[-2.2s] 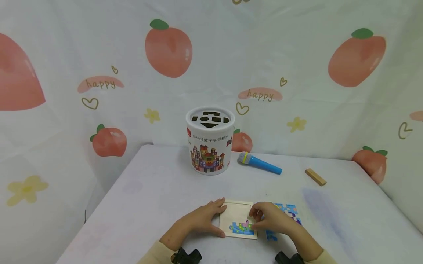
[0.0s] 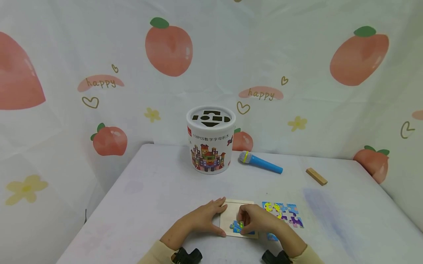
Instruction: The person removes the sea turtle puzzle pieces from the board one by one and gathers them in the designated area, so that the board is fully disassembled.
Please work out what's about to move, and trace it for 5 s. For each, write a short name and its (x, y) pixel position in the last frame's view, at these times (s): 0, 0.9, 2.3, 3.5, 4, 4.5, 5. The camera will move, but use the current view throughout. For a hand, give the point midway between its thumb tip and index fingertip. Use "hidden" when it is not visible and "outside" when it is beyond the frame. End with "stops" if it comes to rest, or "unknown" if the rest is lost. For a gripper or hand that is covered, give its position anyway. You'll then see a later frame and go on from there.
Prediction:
blue and green puzzle piece: (237, 227) (237, 226) (238, 221) (247, 222) (252, 223) (257, 224) (262, 227)
right hand: (237, 229) (236, 226) (237, 220) (247, 221) (253, 224) (257, 225) (262, 227)

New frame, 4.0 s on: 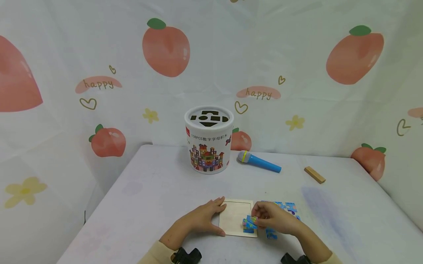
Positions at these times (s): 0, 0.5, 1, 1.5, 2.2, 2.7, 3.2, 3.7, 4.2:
blue and green puzzle piece: (251, 222) (256, 223) (261, 226) (265, 228) (270, 229) (273, 229) (278, 230) (284, 231) (286, 233)
right hand: (252, 223) (256, 223) (261, 225) (264, 227) (270, 228) (274, 229) (279, 229) (284, 230) (286, 232)

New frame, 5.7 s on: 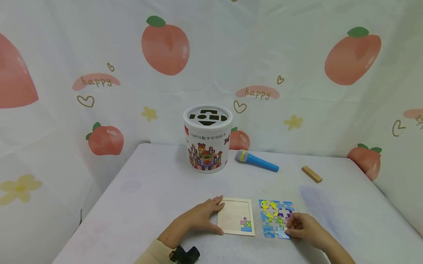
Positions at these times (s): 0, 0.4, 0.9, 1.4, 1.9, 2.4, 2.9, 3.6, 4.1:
right hand: (286, 233) (286, 233) (286, 233) (287, 234) (285, 231) (277, 228) (269, 225) (257, 222) (248, 224)

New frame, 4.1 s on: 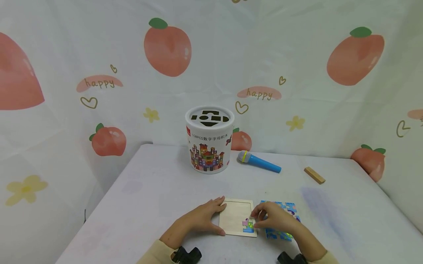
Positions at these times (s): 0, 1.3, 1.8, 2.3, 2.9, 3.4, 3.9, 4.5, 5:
pink, green and blue corner puzzle piece: (248, 226) (248, 226) (252, 226) (262, 224) (273, 226) (282, 228) (289, 230) (299, 232) (301, 234)
right hand: (250, 225) (245, 223) (250, 221) (260, 221) (270, 221) (280, 224) (288, 226) (299, 228) (302, 230)

